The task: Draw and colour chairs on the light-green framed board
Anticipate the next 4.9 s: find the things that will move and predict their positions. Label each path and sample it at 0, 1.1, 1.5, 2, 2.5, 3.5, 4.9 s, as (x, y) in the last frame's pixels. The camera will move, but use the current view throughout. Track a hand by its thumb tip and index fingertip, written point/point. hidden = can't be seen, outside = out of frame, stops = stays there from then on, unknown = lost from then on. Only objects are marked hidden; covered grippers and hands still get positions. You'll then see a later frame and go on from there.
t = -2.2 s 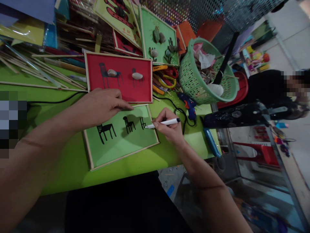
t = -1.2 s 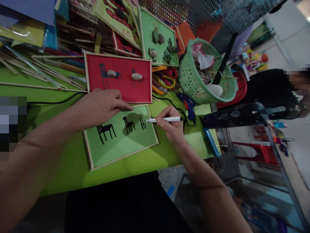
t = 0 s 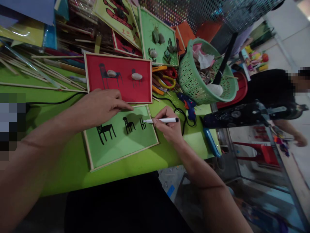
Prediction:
white marker pen with black end: (161, 120) (163, 119) (164, 119) (164, 120) (164, 121) (165, 123) (168, 118)
right hand: (152, 119)/(157, 121) (155, 117)/(161, 120) (155, 117)/(161, 120) (155, 118)/(161, 121) (156, 120)/(161, 123) (156, 122)/(161, 125) (161, 117)/(159, 116)

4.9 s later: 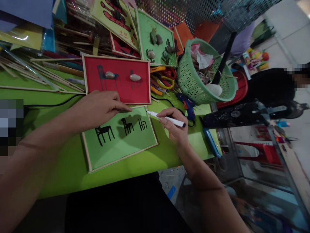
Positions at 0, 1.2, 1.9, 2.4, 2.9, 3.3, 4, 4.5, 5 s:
white marker pen with black end: (166, 118) (167, 120) (166, 120) (162, 123) stops
right hand: (159, 118)/(158, 117) (159, 119)/(161, 118) (158, 118)/(161, 119) (154, 122)/(157, 123) stops

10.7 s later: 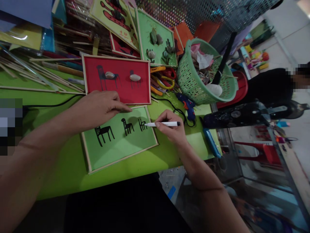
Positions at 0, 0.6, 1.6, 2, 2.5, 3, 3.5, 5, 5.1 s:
white marker pen with black end: (163, 124) (174, 113) (161, 121) stops
right hand: (154, 123)/(157, 125) (169, 109)/(170, 109) (151, 121)/(157, 122) (150, 121)/(156, 123) (149, 123)/(155, 123) (151, 121)/(156, 122) stops

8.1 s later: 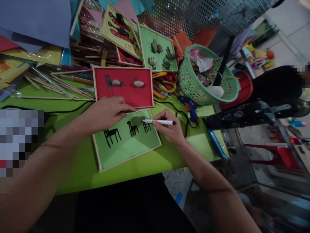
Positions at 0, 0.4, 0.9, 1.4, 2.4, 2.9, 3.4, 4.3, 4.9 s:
white marker pen with black end: (159, 122) (160, 121) (161, 121) (162, 122) (161, 122) (161, 122) (163, 120) (168, 117) (167, 118)
right hand: (148, 123)/(156, 122) (149, 121)/(157, 121) (152, 120)/(158, 121) (153, 121)/(159, 122) (152, 122)/(158, 122) (153, 121)/(158, 122) (156, 118)/(160, 119) (162, 117)/(164, 115) (162, 118)/(163, 116)

